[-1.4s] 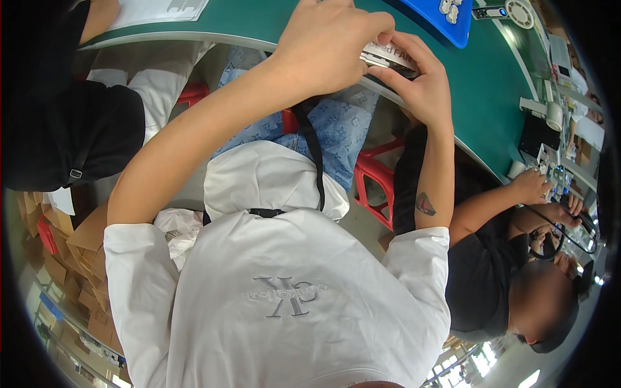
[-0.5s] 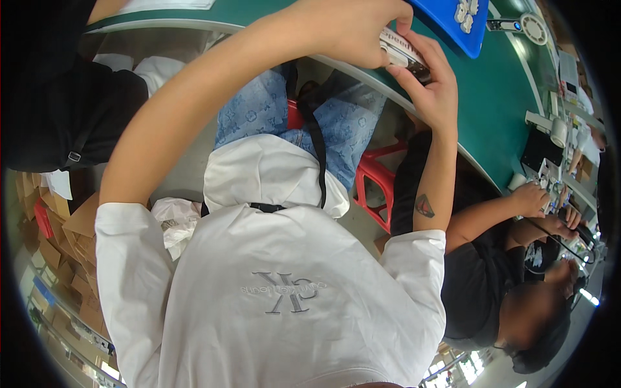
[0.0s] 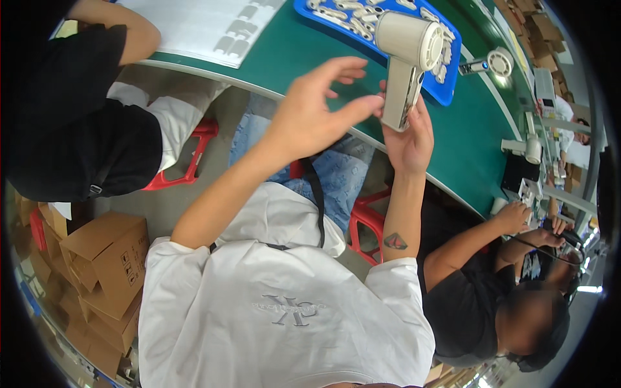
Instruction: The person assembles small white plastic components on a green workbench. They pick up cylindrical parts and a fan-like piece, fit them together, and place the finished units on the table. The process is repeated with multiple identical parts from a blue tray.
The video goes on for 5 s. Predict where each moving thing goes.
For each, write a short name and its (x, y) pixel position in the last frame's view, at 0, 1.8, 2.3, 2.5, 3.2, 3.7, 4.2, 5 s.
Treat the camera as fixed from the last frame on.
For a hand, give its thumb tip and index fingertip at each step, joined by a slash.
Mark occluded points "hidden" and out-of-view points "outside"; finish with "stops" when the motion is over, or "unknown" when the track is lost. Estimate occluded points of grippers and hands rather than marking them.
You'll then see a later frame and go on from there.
white handheld fan: (406, 66) (365, 87) outside outside outside stops
white handheld fan: hidden (466, 121) (466, 121) (466, 121) (373, 87) (360, 84) (399, 87) (399, 87)
small white plastic cover piece: hidden hidden hidden hidden hidden hidden (324, 17) (419, 116)
left hand: (376, 105)/(362, 67) (347, 99)/(361, 72) outside outside outside (301, 12)/(304, 4) (326, 23)/(323, 17) (419, 130)/(442, 111)
right hand: (413, 108)/(398, 75) (374, 102)/(380, 76) (437, 147)/(459, 134) (448, 139)/(473, 127) (336, 102)/(359, 57) (365, 111)/(379, 89) (392, 118)/(411, 92) (437, 157)/(441, 120)

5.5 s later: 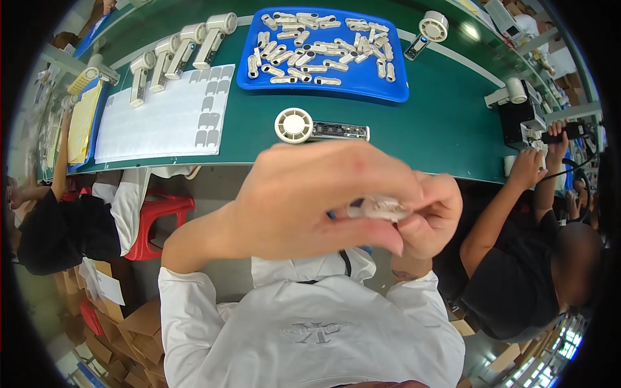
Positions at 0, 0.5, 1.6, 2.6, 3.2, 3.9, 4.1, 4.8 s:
white handheld fan: (316, 128) (316, 128) (316, 127) (316, 131) (323, 150) (329, 158) (330, 161) (340, 153)
small white plastic cover piece: (374, 209) (388, 236) (336, 125) (339, 130) (340, 143) (338, 148) (338, 148) hidden
left hand: (385, 249)/(400, 197) (368, 254)/(395, 210) (317, 133)/(321, 103) (337, 147)/(332, 129) (330, 156)/(330, 139) (334, 165)/(325, 146) (335, 160)/(327, 138) (326, 158)/(329, 128)
right hand: (402, 239)/(410, 202) (419, 262)/(407, 225) (345, 134)/(342, 119) (354, 133)/(345, 119) (345, 148)/(341, 126) (337, 167)/(335, 138) (337, 158)/(334, 130) (348, 184)/(346, 170)

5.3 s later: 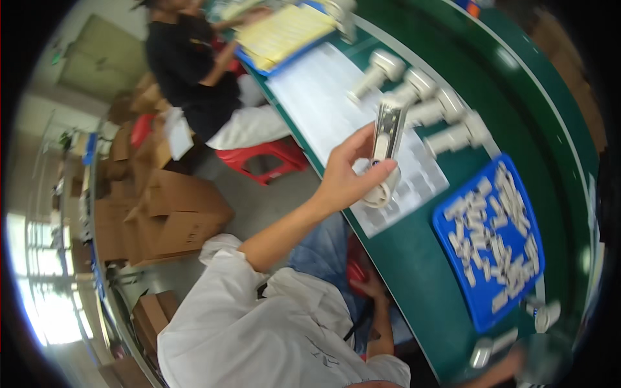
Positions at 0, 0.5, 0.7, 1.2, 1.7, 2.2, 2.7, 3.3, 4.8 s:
white handheld fan: (385, 155) (339, 172) (257, 183) (346, 174) (334, 175) (347, 186) stops
gray notched sticker: hidden hidden hidden (407, 208) (401, 230) (367, 197) stops
left hand: (392, 173)/(385, 129) (360, 158)/(359, 148) (336, 152)/(335, 143) (402, 184)/(410, 168) (387, 190)/(395, 180) (385, 214)/(392, 195) stops
right hand: (350, 280)/(365, 265) (343, 257)/(355, 246) (362, 267)/(363, 264) (406, 208)/(409, 204) (406, 233)/(415, 230) (371, 202)/(402, 174) stops

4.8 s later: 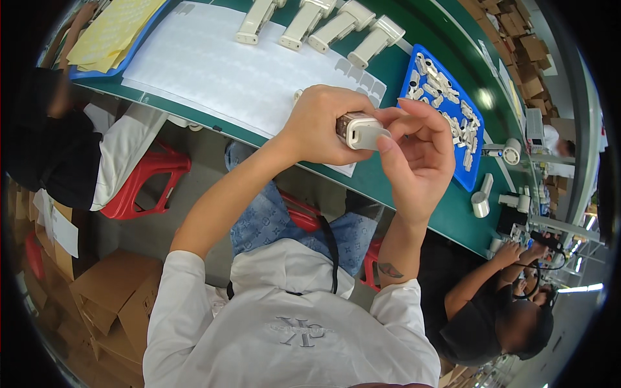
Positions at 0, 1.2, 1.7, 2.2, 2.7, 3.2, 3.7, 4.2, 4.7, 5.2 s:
white handheld fan: (258, 17) (258, 17) (258, 17) (258, 17) (258, 17) (254, 0) (300, 66) (295, 99) (308, 94) (311, 99)
white handheld fan: (358, 131) (358, 129) (349, 131) outside (202, 2) (199, 13) stops
gray notched sticker: (370, 137) (373, 135) (360, 134) outside hidden hidden hidden hidden hidden hidden
left hand: (369, 150)/(371, 122) (375, 149)/(369, 125) (357, 151)/(362, 125) (235, 2)/outside (232, 31)/(225, 15) (253, 12)/outside (310, 58)/(296, 5) (304, 76)/(292, 21) (337, 82)/(323, 39) (343, 97)/(336, 71)
right hand: (376, 142)/(402, 98) (376, 138)/(402, 98) (373, 130)/(380, 98) (384, 150)/(381, 134) (347, 152)/(350, 137) (338, 142)/(341, 138) (341, 145)/(345, 140) (336, 146)/(340, 143) stops

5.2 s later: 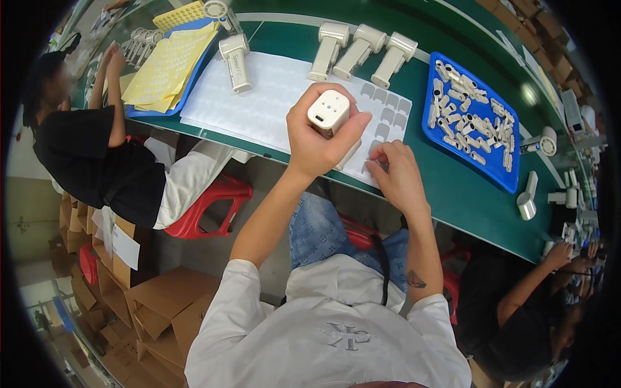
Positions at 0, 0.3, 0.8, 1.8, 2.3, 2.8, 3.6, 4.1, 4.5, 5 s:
white handheld fan: (333, 124) (356, 119) (369, 152) (372, 165) (373, 164) (373, 163) (373, 164) (369, 166) (346, 124) (283, 48)
gray notched sticker: (370, 167) (386, 170) (414, 156) (374, 167) (373, 166) (372, 165) (371, 165) (373, 169) (351, 124) hidden
left hand: (359, 118)/(349, 97) (385, 131)/(378, 101) (383, 169)/(383, 149) (384, 181)/(382, 157) (385, 180)/(381, 156) (386, 181)/(382, 156) (388, 180)/(381, 157) (383, 183)/(378, 160) (353, 140)/(354, 110) (287, 71)/(286, 56)
right hand: (371, 164)/(376, 158) (394, 169)/(398, 166) (419, 165)/(435, 136) (380, 175)/(392, 144) (381, 174)/(392, 143) (381, 175)/(392, 143) (380, 174)/(391, 144) (382, 170)/(381, 146) (397, 163)/(386, 153) (394, 173)/(394, 162)

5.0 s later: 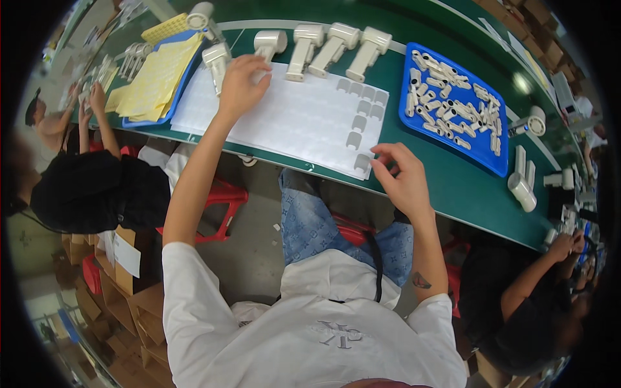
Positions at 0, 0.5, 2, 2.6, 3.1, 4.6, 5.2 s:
white handheld fan: (264, 50) (266, 68) stops
white handheld fan: (304, 49) (308, 43) (340, 153) (348, 158) (348, 157) (318, 116) (282, 79)
gray notched sticker: (362, 163) (362, 161) (377, 159) (345, 161) (345, 159) (320, 130) hidden
left hand: (269, 72)/(267, 59) (305, 68)/(286, 49) (368, 173)/(363, 145) (372, 176)/(365, 145) (372, 178)/(364, 145) (307, 135)/(338, 126) (272, 110)/(281, 93)
right hand: (376, 162)/(376, 151) (365, 156)/(369, 154) (400, 166)/(414, 143) (366, 166)/(379, 134) (366, 167)/(379, 132) (375, 144)/(372, 135) (362, 160)/(363, 146)

